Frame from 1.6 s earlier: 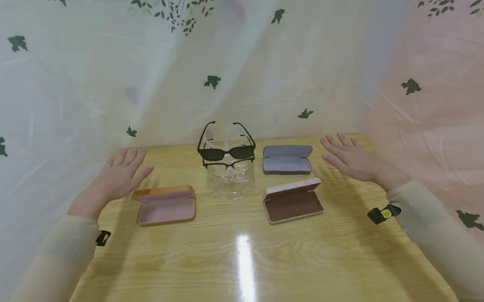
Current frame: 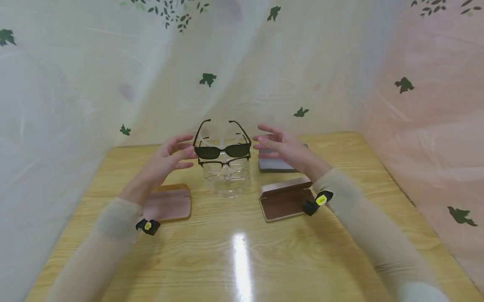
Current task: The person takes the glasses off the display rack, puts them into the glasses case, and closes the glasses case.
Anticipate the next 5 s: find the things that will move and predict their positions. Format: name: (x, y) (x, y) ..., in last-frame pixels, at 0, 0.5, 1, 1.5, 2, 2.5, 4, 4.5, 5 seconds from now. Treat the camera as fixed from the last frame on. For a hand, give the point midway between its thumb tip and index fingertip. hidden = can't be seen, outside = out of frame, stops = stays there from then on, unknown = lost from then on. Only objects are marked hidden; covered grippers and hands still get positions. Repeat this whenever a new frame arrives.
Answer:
black sunglasses: (222, 151) (222, 151) (223, 150) (223, 150) (223, 154) (232, 163) (243, 179) (241, 178) (243, 182)
left hand: (194, 141) (195, 144) (195, 146) (195, 144) (196, 144) (203, 157) (214, 170) (214, 169) (223, 184)
right hand: (258, 133) (255, 136) (252, 137) (252, 138) (251, 138) (263, 146) (273, 158) stops

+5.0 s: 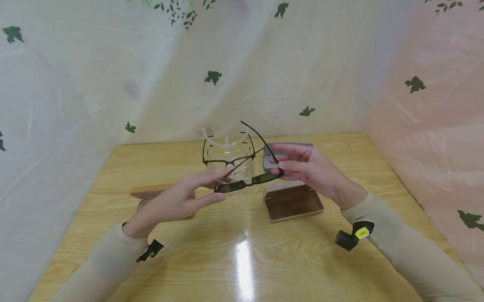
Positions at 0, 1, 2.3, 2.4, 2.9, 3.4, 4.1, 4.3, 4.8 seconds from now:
black sunglasses: (248, 182) (249, 181) (252, 185) (253, 186) (252, 189) (252, 189) (261, 195) (269, 195) (289, 202)
left hand: (228, 183) (230, 183) (231, 183) (230, 183) (230, 186) (232, 187) (241, 193) (248, 195) (268, 202)
right hand: (276, 156) (277, 160) (279, 176) (279, 176) (279, 181) (278, 180) (287, 187) (294, 189) (312, 196)

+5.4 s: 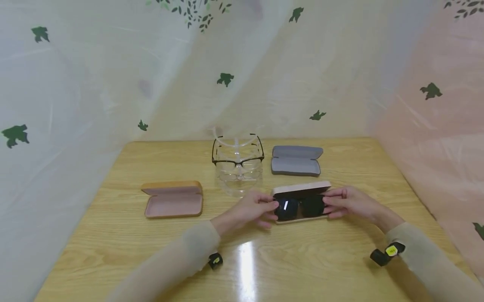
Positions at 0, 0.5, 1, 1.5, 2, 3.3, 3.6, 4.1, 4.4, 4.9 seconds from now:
left hand: (278, 204) (279, 205) (278, 204) (276, 203) (273, 198) (275, 187) (275, 188) (276, 193) (276, 196) (274, 201)
right hand: (323, 200) (325, 199) (326, 200) (325, 200) (329, 193) (328, 187) (328, 188) (327, 192) (326, 196) (325, 202)

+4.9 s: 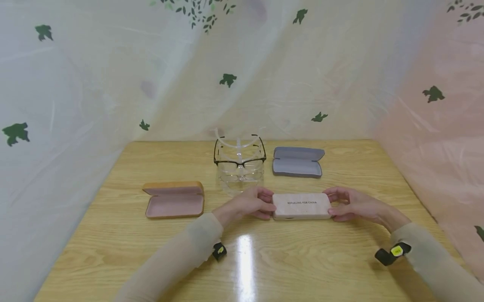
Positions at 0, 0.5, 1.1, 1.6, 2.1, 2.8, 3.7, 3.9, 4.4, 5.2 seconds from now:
left hand: (276, 202) (282, 206) (285, 209) (283, 209) (262, 186) (205, 150) (213, 156) (215, 157) (216, 157) (216, 162)
right hand: (327, 203) (327, 203) (325, 203) (325, 203) (327, 188) (285, 154) (269, 152) (269, 152) (268, 151) (272, 159)

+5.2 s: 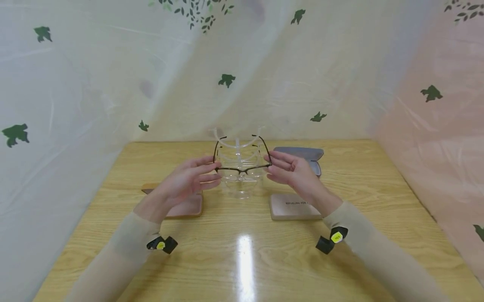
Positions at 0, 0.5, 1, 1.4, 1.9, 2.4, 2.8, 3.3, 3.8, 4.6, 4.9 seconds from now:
black half-rim eyeglasses: (243, 171) (242, 186) (246, 202) (246, 208) (247, 209) (246, 206) stops
left hand: (214, 162) (217, 174) (222, 191) (223, 198) (222, 201) (221, 193) (221, 190) (221, 190) (219, 190) (220, 192) (221, 194)
right hand: (270, 159) (271, 172) (274, 189) (273, 196) (271, 198) (269, 196) stops

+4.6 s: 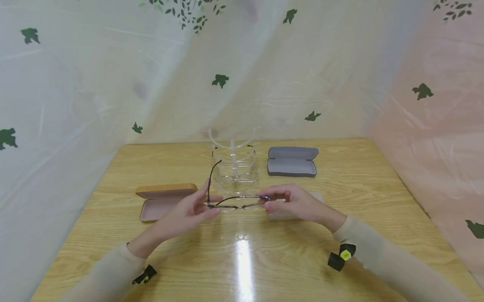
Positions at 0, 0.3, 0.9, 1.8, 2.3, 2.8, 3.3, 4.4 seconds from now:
black half-rim eyeglasses: (240, 206) (239, 205) (236, 204) (238, 205) (235, 202) (235, 201) (211, 202) (172, 203)
left hand: (215, 193) (216, 195) (216, 196) (221, 206) (211, 201) (210, 201) (188, 206) (149, 203)
right hand: (263, 201) (262, 199) (259, 197) (260, 197) (257, 196) (258, 196) (239, 196) (204, 202)

